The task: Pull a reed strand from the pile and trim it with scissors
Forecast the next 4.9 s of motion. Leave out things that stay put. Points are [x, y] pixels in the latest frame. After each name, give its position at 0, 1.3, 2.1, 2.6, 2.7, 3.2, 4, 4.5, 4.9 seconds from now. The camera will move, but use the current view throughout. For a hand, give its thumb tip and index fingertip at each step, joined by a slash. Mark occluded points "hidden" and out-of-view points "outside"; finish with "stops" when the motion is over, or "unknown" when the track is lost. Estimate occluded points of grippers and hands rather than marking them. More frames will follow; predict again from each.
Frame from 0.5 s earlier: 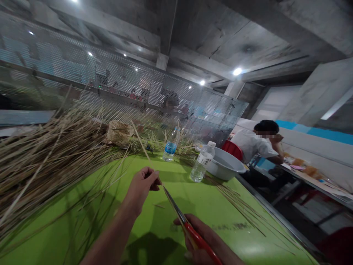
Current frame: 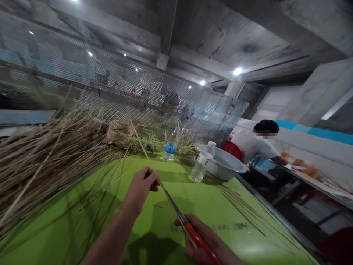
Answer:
thin dried reed strand: [159, 180] [161, 185] stops
right hand: [183, 252]/[175, 227] [186, 255]/[177, 224] [189, 236]/[176, 224] [184, 234]/[175, 225] [184, 233]/[175, 225] [183, 235]/[175, 225] [183, 241]/[176, 229] [182, 237]/[176, 227] [181, 232]/[176, 226]

